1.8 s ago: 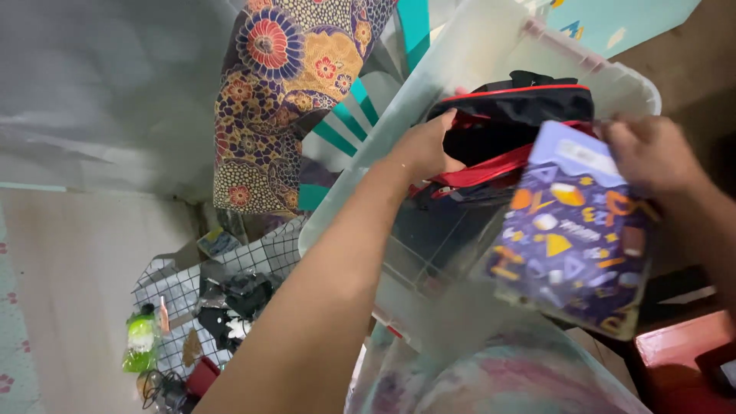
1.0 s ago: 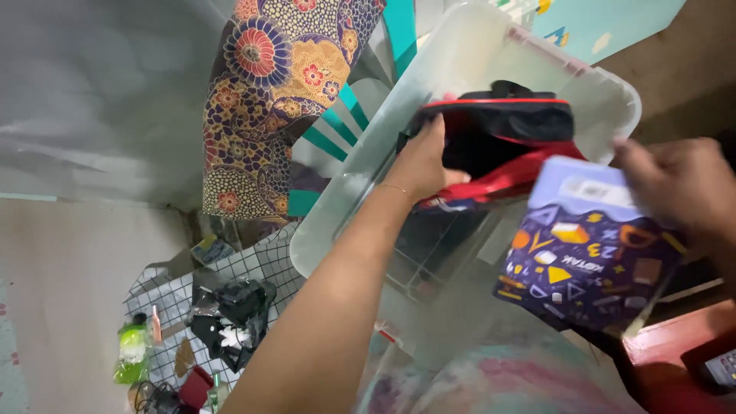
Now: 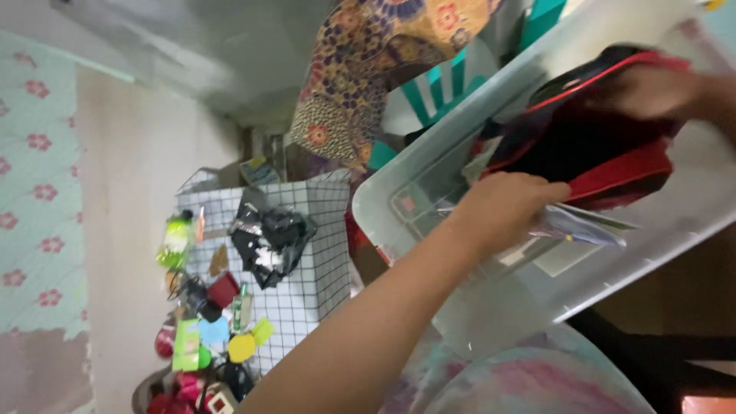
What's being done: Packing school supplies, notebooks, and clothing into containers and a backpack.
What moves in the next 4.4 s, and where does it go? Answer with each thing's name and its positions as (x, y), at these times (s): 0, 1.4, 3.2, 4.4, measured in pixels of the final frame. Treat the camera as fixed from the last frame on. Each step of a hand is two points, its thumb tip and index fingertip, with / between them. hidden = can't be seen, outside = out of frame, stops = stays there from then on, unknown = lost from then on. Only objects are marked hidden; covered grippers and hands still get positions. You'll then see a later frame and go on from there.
stack of notebooks with purple patterned cover: (566, 224) (539, 216) (484, 176) hidden
red and black backpack: (581, 136) (534, 144) (581, 177) (581, 177)
left hand: (540, 222)/(559, 202) (531, 215)/(550, 196) (460, 132)/(450, 121) (553, 218)/(544, 182)
right hand: (587, 110)/(582, 103) (519, 179)/(514, 168) unknown

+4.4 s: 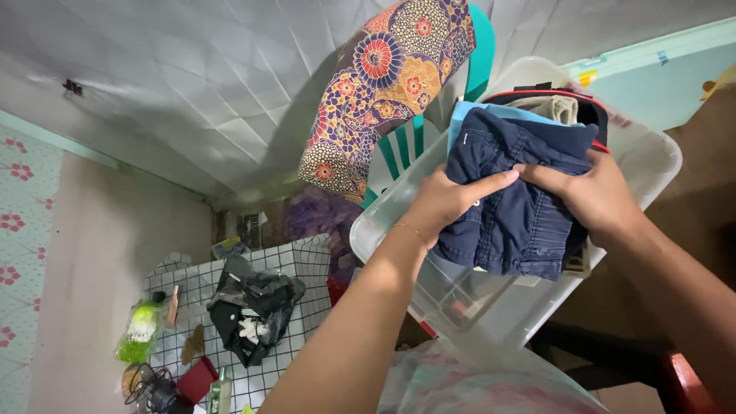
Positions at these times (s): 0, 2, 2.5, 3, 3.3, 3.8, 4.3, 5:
stack of notebooks with purple patterned cover: hidden hidden (578, 163) (571, 172) (567, 177) hidden hidden hidden
red and black backpack: (563, 106) (513, 178) (519, 155) (512, 149) (515, 148) (519, 156) (513, 136) (528, 143)
folded clothes stack with navy shorts: (515, 190) (514, 239) (508, 232) (502, 227) (498, 227) (500, 217) (503, 189) (630, 269)
left hand: (510, 180)/(499, 167) (495, 252)/(516, 200) (488, 239)/(513, 189) (479, 234)/(513, 188) (477, 233)/(511, 188) (482, 226)/(513, 179) (488, 214)/(493, 135) (608, 245)/(617, 221)

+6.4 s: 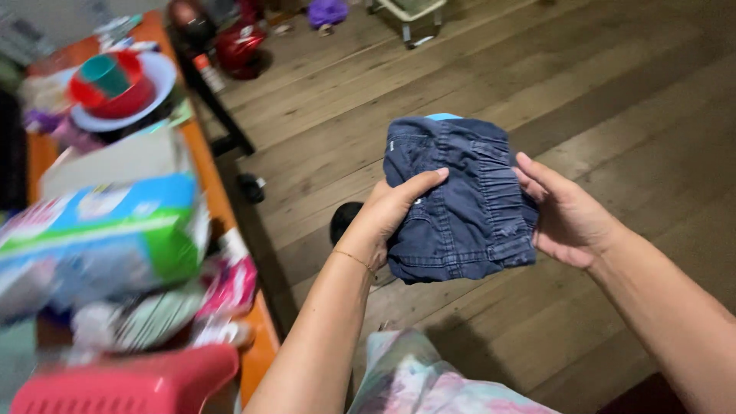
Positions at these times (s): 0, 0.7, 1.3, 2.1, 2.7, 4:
folded clothes stack with navy shorts: (460, 198) (452, 75) (421, 23) outside outside outside
left hand: (443, 173)/(447, 171) (441, 43)/(451, 49) outside/(423, 2) outside outside outside
right hand: (520, 156)/(485, 176) (473, 58)/(487, 58) (440, 0)/(451, 9) outside outside outside

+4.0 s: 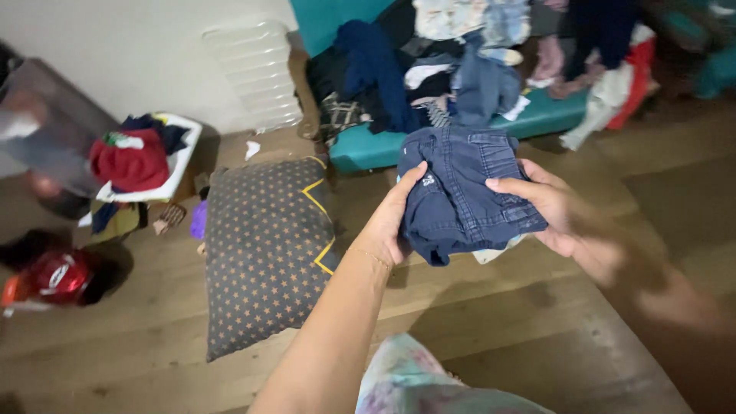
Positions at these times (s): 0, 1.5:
folded clothes stack with navy shorts: (469, 193) (474, 69)
left hand: (422, 164)/(450, 178) (437, 74)/(438, 85)
right hand: (495, 183)/(485, 170) (487, 64)/(487, 62)

